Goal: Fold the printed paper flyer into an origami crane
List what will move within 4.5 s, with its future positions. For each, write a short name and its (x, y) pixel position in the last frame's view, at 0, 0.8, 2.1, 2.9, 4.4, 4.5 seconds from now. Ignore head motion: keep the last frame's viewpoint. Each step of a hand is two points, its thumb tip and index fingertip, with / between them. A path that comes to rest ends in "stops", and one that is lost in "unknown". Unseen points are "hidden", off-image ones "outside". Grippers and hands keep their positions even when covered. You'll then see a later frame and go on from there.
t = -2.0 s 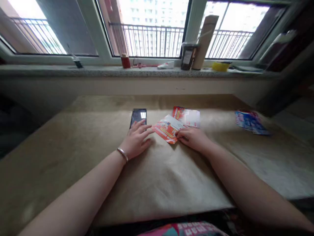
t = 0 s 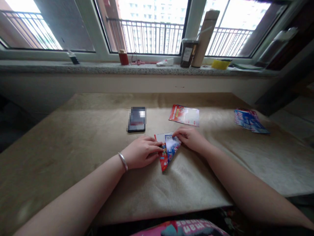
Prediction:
left hand: (158, 154)/(165, 152) (160, 154)/(167, 148) (156, 147)/(161, 141) (157, 148)/(160, 147) (165, 150)/(167, 144) (165, 150)/(167, 143)
right hand: (177, 135)/(172, 138) (175, 141)/(170, 143) (168, 144)/(163, 140) (166, 144)/(162, 138) (171, 144)/(166, 144) (171, 144)/(166, 144)

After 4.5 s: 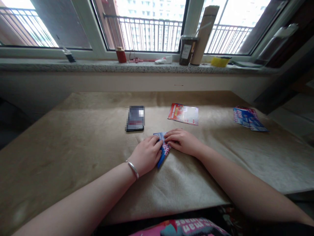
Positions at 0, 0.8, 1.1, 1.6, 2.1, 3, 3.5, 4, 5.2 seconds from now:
left hand: (162, 150)/(164, 143) (163, 151)/(166, 144) (163, 152)/(165, 145) (165, 152)/(171, 149) (165, 153)/(171, 150) (164, 154)/(172, 150) stops
right hand: (168, 144)/(164, 143) (170, 147)/(169, 149) (169, 148)/(169, 149) (170, 147)/(172, 145) (172, 144)/(172, 141) (174, 142)/(173, 130) (177, 138)/(175, 129) (178, 137)/(177, 131) (182, 131)/(182, 131)

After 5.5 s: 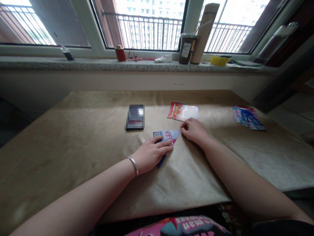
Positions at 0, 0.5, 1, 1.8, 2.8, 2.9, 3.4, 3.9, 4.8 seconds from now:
red and blue printed paper flyer: (165, 139) (165, 139) (165, 139) (164, 136) (163, 132) (163, 132) (162, 132) (163, 134) (163, 134)
left hand: (166, 152)/(173, 148) (166, 152)/(173, 149) (164, 152)/(172, 148) (157, 153)/(168, 148) (159, 147)/(164, 143) stops
right hand: (182, 128)/(182, 129) (183, 127)/(183, 128) (184, 126)/(181, 125) (173, 139)/(170, 138) (172, 141)/(166, 144) (171, 141)/(166, 143) (170, 141)/(165, 142) (179, 140)/(175, 144) (187, 140)/(183, 143)

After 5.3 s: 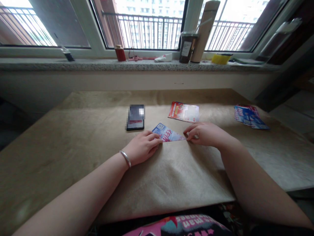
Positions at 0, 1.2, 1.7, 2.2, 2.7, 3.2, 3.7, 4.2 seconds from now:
left hand: (158, 147)/(163, 143) (162, 148)/(167, 141) (161, 149)/(165, 141) (158, 143)/(158, 143) (155, 143)/(156, 145) (151, 144)/(150, 146) (153, 142)/(155, 142) (153, 142)/(153, 143)
right hand: (193, 139)/(189, 143) (171, 141)/(167, 142) (172, 140)/(167, 142) (173, 140)/(168, 142) (173, 140)/(168, 143) (174, 140)/(168, 143) (176, 138)/(172, 139) (174, 139)/(169, 140)

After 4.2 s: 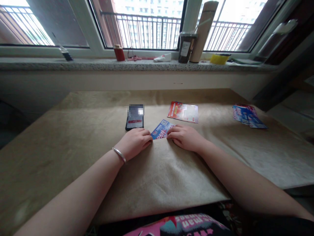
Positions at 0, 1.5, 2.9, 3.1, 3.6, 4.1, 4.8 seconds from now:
red and blue printed paper flyer: (162, 130) (163, 130) (164, 131) (163, 133) (164, 140) (167, 143) (169, 142)
left hand: (152, 141)/(152, 142) (150, 142)/(154, 141) (151, 144)/(153, 140) (152, 145)/(155, 142) (154, 146)/(160, 139) (153, 146)/(159, 141) (155, 148)/(163, 142)
right hand: (172, 138)/(167, 139) (173, 138)/(168, 139) (182, 133)/(180, 130) (181, 130)/(180, 128) (173, 134)/(173, 130) (172, 138)/(170, 128) (170, 138)/(168, 130)

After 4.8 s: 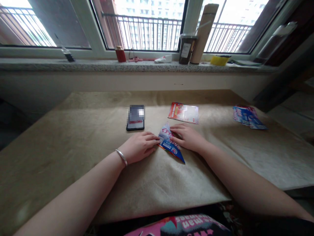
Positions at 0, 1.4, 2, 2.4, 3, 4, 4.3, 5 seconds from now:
red and blue printed paper flyer: (169, 142) (166, 133) (167, 129) (169, 128) (168, 130) (166, 137) stops
right hand: (170, 138)/(168, 131) (174, 139)/(169, 131) (179, 127)/(176, 124) (179, 130)/(179, 118) (178, 133)/(173, 128) (171, 154)/(164, 144) (173, 156)/(165, 144) (177, 144)/(174, 146)

